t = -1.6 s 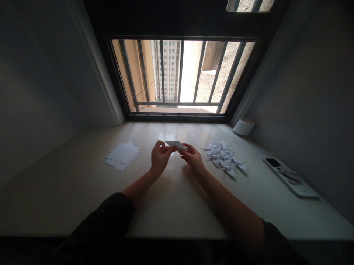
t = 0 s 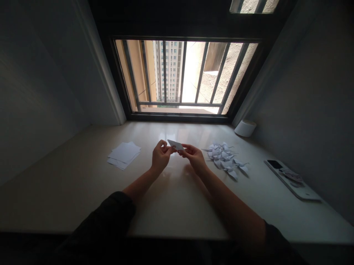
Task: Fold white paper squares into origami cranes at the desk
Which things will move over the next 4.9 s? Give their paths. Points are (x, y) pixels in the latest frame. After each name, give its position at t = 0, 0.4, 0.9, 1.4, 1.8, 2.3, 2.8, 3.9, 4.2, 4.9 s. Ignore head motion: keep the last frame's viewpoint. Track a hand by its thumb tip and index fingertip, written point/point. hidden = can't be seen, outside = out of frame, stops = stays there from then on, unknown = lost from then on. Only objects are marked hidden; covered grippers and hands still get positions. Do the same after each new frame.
partly folded white paper crane: (176, 146) (176, 145) (175, 147) (176, 149) (177, 150) (178, 147) (180, 148) (183, 146) stops
left hand: (175, 146)/(167, 149) (178, 149)/(171, 144) (177, 150)/(171, 142) (177, 150)/(173, 142) (177, 148)/(175, 146) (177, 147)/(176, 143) (178, 150)/(179, 146) (177, 150)/(177, 147) stops

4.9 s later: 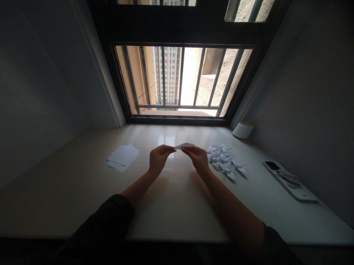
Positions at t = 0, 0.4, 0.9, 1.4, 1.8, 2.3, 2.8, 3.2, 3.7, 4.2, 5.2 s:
left hand: (176, 151)/(174, 148) (174, 150)/(173, 149) (176, 150)/(174, 148) (176, 150)/(175, 148) (179, 152)/(172, 141) (178, 151)/(174, 143) (177, 151)/(174, 141) (177, 152)/(175, 140) (180, 154)/(180, 155) (180, 154)/(180, 157) (181, 156)/(181, 159)
right hand: (182, 150)/(183, 147) (182, 150)/(183, 147) (183, 149)/(184, 147) (185, 149)/(186, 147) (185, 148)/(191, 150) (183, 150)/(190, 152) (185, 149)/(192, 151) (188, 146)/(195, 149) (183, 150)/(190, 153) (181, 150)/(184, 147) (182, 150)/(182, 153)

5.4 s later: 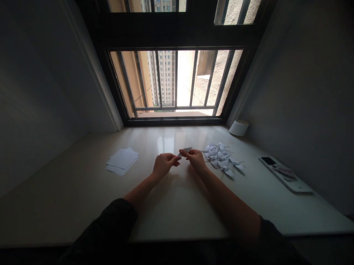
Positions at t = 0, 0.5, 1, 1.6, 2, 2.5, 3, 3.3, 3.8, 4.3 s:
partly folded white paper crane: (185, 151) (182, 152) (174, 150) (174, 150) (172, 150) (172, 150) (180, 149) (180, 149) (174, 151) (173, 153)
left hand: (180, 157)/(180, 160) (175, 154)/(176, 154) (175, 152)/(175, 153) (176, 154)/(176, 152) (175, 154)/(175, 153) (176, 154)/(176, 153) (177, 154)/(177, 149) (177, 154)/(177, 150) (175, 152)/(174, 147) (175, 154)/(174, 154)

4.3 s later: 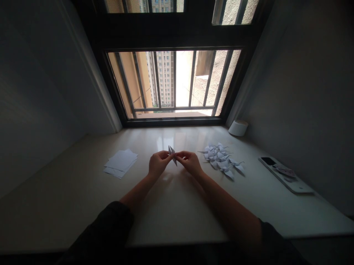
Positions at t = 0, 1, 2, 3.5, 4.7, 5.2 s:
left hand: (174, 156)/(173, 155) (173, 153)/(173, 157) (169, 150)/(171, 152) (175, 154)/(175, 160) stops

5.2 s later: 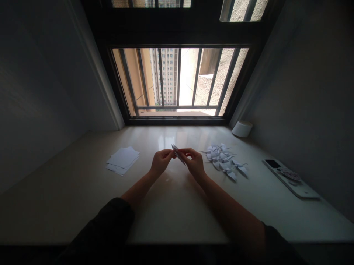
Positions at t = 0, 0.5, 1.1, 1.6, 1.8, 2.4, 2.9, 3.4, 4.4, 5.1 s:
left hand: (176, 151)/(178, 154) (175, 150)/(176, 152) (171, 147)/(174, 148) (169, 146)/(171, 147) (176, 151)/(177, 154) (173, 150)/(175, 154) (176, 152)/(175, 159) (174, 151)/(175, 156) (175, 151)/(177, 154) (173, 149)/(174, 150)

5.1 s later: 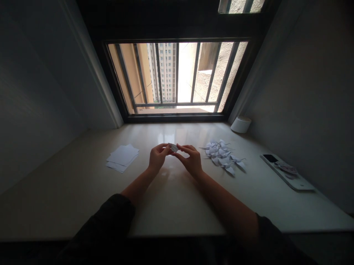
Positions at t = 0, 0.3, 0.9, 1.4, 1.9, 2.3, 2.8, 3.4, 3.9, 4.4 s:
partly folded white paper crane: (173, 148) (174, 148) (174, 148) (178, 146) (180, 145) (179, 147) (177, 147) (176, 150) (177, 153) (179, 154)
left hand: (171, 145)/(173, 146) (171, 146)/(173, 147) (170, 144)/(173, 148) (178, 151)/(177, 145) (178, 152)/(176, 141) (175, 150)/(176, 147) (174, 149)/(175, 147) (175, 149)/(173, 143) (178, 155)/(177, 155) (180, 157)/(181, 159)
right hand: (176, 153)/(177, 144) (176, 153)/(176, 145) (179, 150)/(177, 148) (182, 147)/(180, 148) (179, 148)/(178, 147) (178, 149)/(178, 147) (178, 149)/(179, 148) (179, 148)/(180, 146) (177, 152)/(177, 145) (178, 149)/(177, 149)

